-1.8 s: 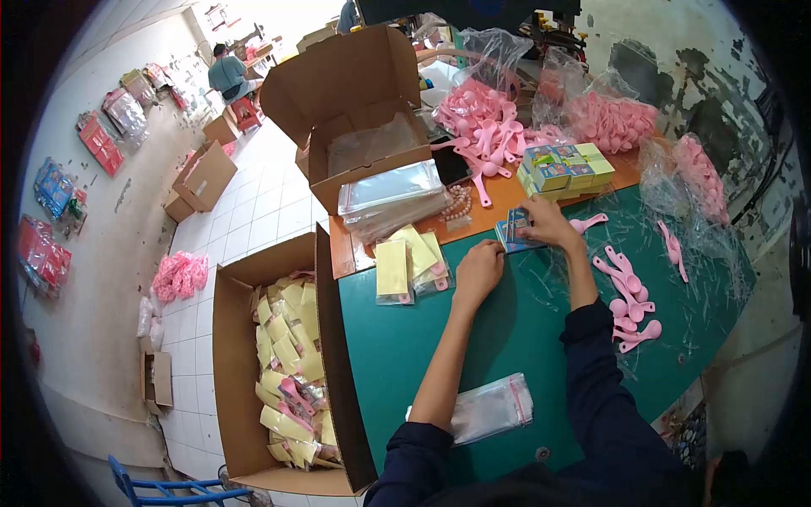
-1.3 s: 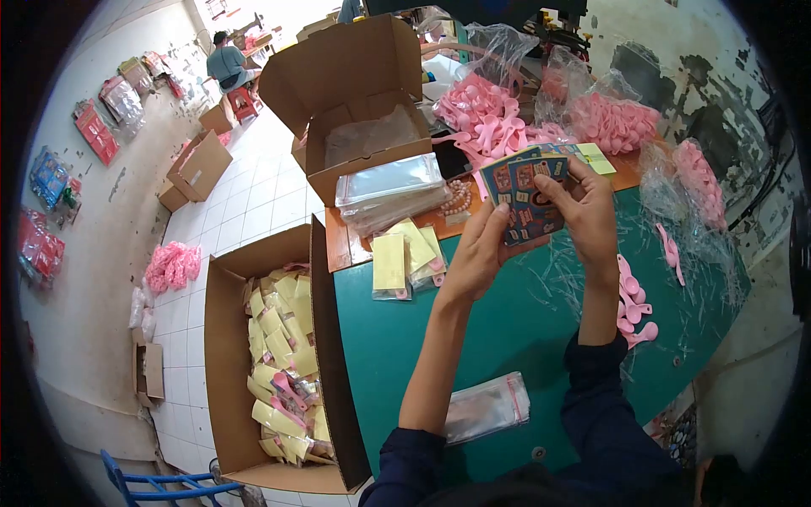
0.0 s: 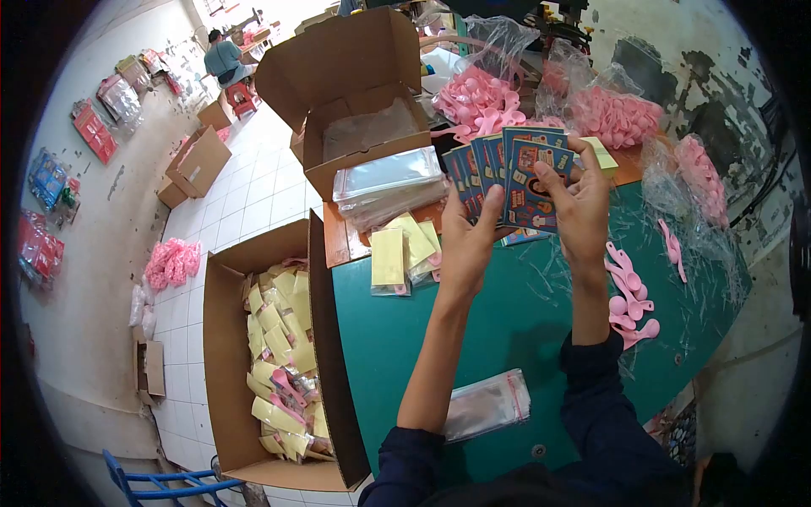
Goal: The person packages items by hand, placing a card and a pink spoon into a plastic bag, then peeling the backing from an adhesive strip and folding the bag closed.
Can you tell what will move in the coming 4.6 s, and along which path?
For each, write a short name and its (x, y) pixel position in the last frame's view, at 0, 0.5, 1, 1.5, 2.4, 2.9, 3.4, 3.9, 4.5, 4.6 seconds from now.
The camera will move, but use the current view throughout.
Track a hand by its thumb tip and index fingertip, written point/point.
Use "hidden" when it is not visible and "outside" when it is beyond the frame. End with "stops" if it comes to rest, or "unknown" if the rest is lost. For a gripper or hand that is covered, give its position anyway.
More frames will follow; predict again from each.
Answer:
bunch of blue picture cards: (511, 181) (472, 274) (466, 291) (526, 225) stops
pink plastic spoon: (590, 220) (590, 220) (590, 220) (586, 221) (643, 241) (668, 246) (548, 352) (510, 403) (499, 427) (490, 469)
clear plastic bag: (485, 404) (485, 404) (485, 404) (485, 404) (480, 425) (479, 419) (482, 431) (488, 425) (502, 466) (503, 497)
left hand: (502, 191)/(493, 173) (454, 290)/(455, 260) (456, 309)/(452, 278) (472, 371)/(469, 350) (482, 393)/(480, 382) (481, 398)/(468, 393) (490, 395)/(490, 383) (493, 391)/(498, 371) (475, 421)/(497, 411) (468, 445)/(498, 435)
right hand: (537, 162)/(553, 137) (495, 281)/(480, 257) (500, 289)/(488, 276) (598, 208)/(595, 203) (671, 221)/(668, 213) (692, 231)/(691, 223) (595, 316)/(585, 306) (552, 363)/(538, 357) (649, 260)/(656, 252) (606, 254)/(606, 246)

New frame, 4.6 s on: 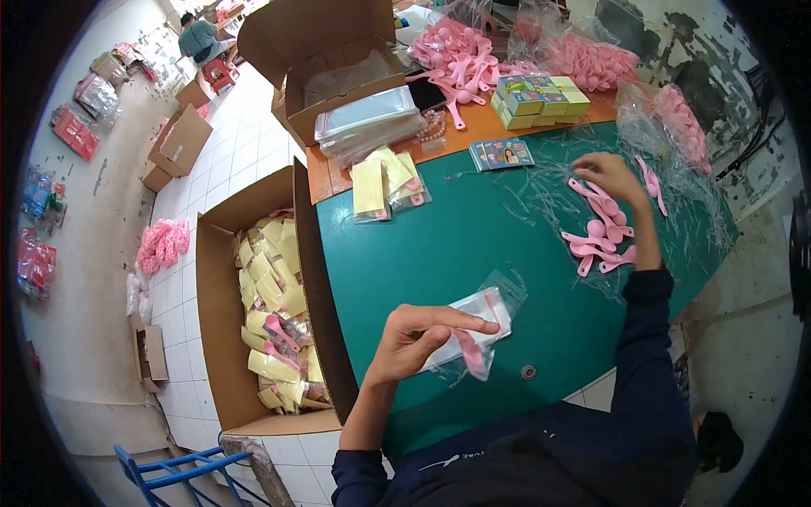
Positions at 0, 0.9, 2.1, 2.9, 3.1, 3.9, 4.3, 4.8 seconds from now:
pink plastic spoon: (470, 351) (429, 342) (440, 337) (458, 344) (442, 326) (449, 298) (443, 319) hidden
clear plastic bag: (475, 335) (438, 331) (448, 336) (460, 350) (449, 314) (428, 286) (425, 299) (422, 296)
picture card with yellow back: hidden (483, 246) (490, 301) (478, 322) (453, 305) (418, 274) (421, 288) (419, 285)
left hand: (447, 331)/(478, 325) (426, 300)/(446, 295) (451, 311)/(459, 310) (475, 318)/(444, 254) (431, 337)/(411, 272) (409, 318)/(390, 287) (433, 336)/(393, 304) (419, 354)/(399, 320)
right hand: (578, 173)/(579, 169) (509, 217)/(507, 207) (517, 278)/(513, 270) (485, 321)/(474, 308) (484, 293)/(491, 279) (456, 303)/(441, 285) (441, 306)/(423, 290) (439, 341)/(426, 325)

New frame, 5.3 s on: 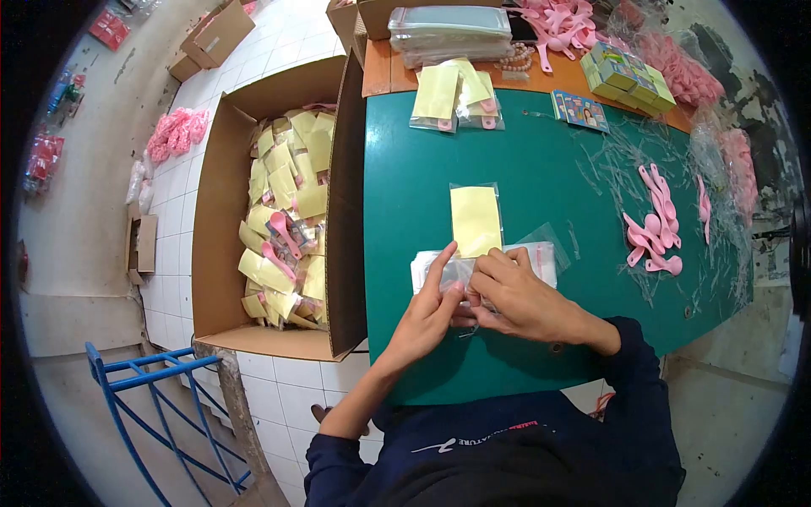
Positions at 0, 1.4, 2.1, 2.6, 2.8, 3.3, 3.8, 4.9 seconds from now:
pink plastic spoon: hidden (506, 258) (503, 265) (499, 157) stops
clear plastic bag: (476, 232) (481, 230) (478, 232) (471, 133) stops
picture card with yellow back: (475, 221) (479, 224) (476, 226) (468, 128) stops
pink plastic spoon: hidden hidden hidden (677, 257) (678, 260) (671, 230) (683, 226) (560, 251)
clear plastic bag: hidden hidden hidden (502, 274) (506, 273) (514, 264) (512, 264) (511, 271)
left hand: (459, 287)/(453, 247) (474, 270)/(469, 270) (469, 267)/(459, 245) (481, 204)/(474, 172) (530, 261)/(528, 237) (521, 251)/(517, 238) (518, 258)/(518, 244) (516, 273)/(528, 237)
right hand: (476, 315)/(480, 302) (517, 263)/(519, 257) (516, 248)/(513, 231) (617, 223)/(616, 197) (634, 240)/(637, 218) (662, 220)/(663, 215) (691, 219)/(683, 216) (576, 269)/(554, 242)

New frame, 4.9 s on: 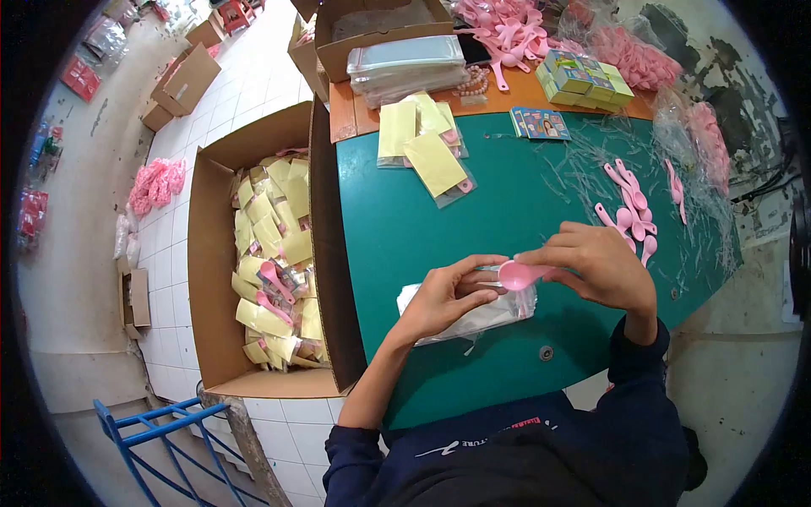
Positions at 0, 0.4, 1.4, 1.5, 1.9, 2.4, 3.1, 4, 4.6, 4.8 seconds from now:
pink plastic spoon: (526, 274) (529, 275) (524, 237) (523, 225) (521, 208) (518, 166) (471, 198) (483, 287) (486, 340) (485, 348)
clear plastic bag: (488, 294) (494, 293) (494, 246) (491, 238) (483, 218) (483, 185) (472, 193) (483, 269) (488, 321) (481, 325)
picture card with yellow back: hidden hidden hidden hidden (549, 123) (551, 107) (506, 173) (480, 256) (484, 303) (479, 309)
left hand: (494, 295)/(501, 259) (493, 284)/(500, 259) (484, 243)/(506, 248) (480, 230)/(500, 233) (437, 205)/(479, 203) (425, 133)/(461, 147) (472, 172)/(478, 168) (457, 288)/(427, 204) (468, 321)/(443, 247) (469, 333)/(435, 259)
right hand: (548, 283)/(523, 263) (551, 281)/(531, 265) (532, 231)/(549, 194) (530, 225)/(541, 191) (555, 112)/(565, 111) (568, 104)/(575, 98) (536, 165)/(526, 157) (523, 256)/(537, 250) (544, 326)/(527, 304) (539, 326)/(530, 315)

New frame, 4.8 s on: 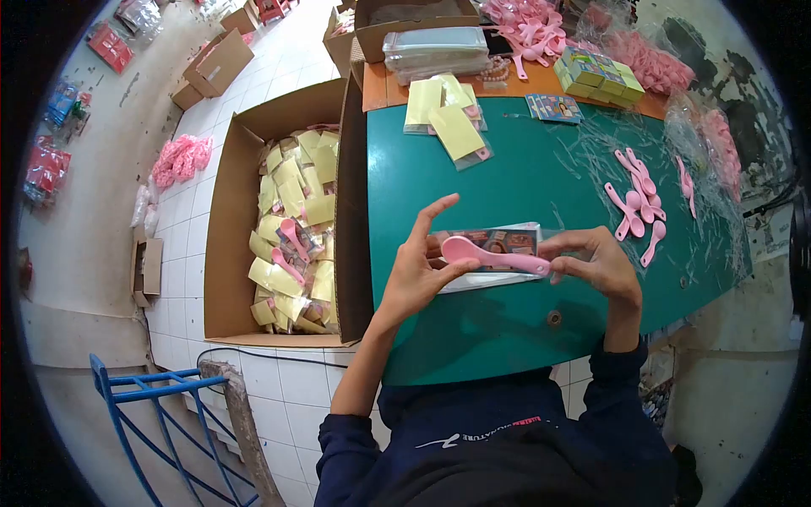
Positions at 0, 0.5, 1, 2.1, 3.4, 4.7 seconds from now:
pink plastic spoon: (494, 259) (496, 253) (492, 262) (488, 276) (499, 286) (495, 123)
clear plastic bag: (492, 250) (492, 241) (475, 239) (478, 251) (482, 250) (474, 105)
picture card with yellow back: (490, 243) (483, 223) (474, 227) (476, 237) (482, 247) (470, 102)
left hand: (480, 267)/(451, 196) (471, 294)/(455, 256) (445, 309)/(438, 276) (463, 294)/(458, 266) (471, 302)/(464, 295) (475, 224)/(477, 196)
right hand: (548, 263)/(539, 255) (513, 277)/(515, 247) (487, 313)/(485, 298) (561, 301)/(562, 285) (507, 290)/(509, 286) (588, 151)/(588, 136)

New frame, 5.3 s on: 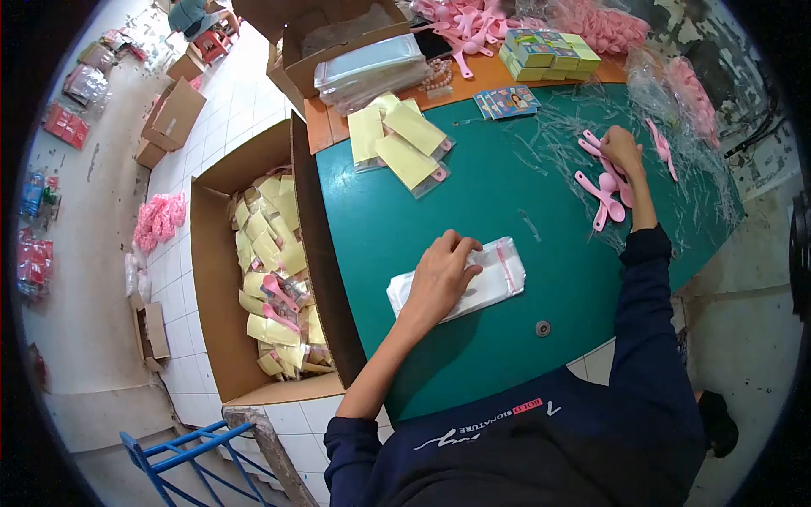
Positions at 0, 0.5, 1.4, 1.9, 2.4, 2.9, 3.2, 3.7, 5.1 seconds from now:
pink plastic spoon: (598, 143) (625, 114) (515, 257) (452, 294) (414, 269) (428, 282) (428, 304) (457, 323) (448, 313)
clear plastic bag: (471, 278) (469, 278) (484, 272) (445, 281) (410, 278) (443, 265) (445, 281) (474, 305) (434, 287)
picture card with yellow back: hidden hidden hidden hidden (513, 100) (492, 216) (500, 227) (475, 289) (434, 275)
left hand: (474, 266)/(475, 248) (470, 262)/(468, 255) (476, 275)/(469, 245) (432, 283)/(451, 278) (367, 280)/(389, 264) (429, 246)/(446, 242) (432, 262)/(449, 256) (476, 293)/(454, 235) (431, 345)/(410, 309)
right hand: (607, 145)/(607, 141) (624, 113)/(627, 105) (553, 225)/(550, 231) (606, 66)/(596, 75) (514, 92)/(530, 91) (521, 188)/(512, 169) (531, 209)/(526, 195) (480, 292)/(475, 271) (463, 357)/(456, 342)

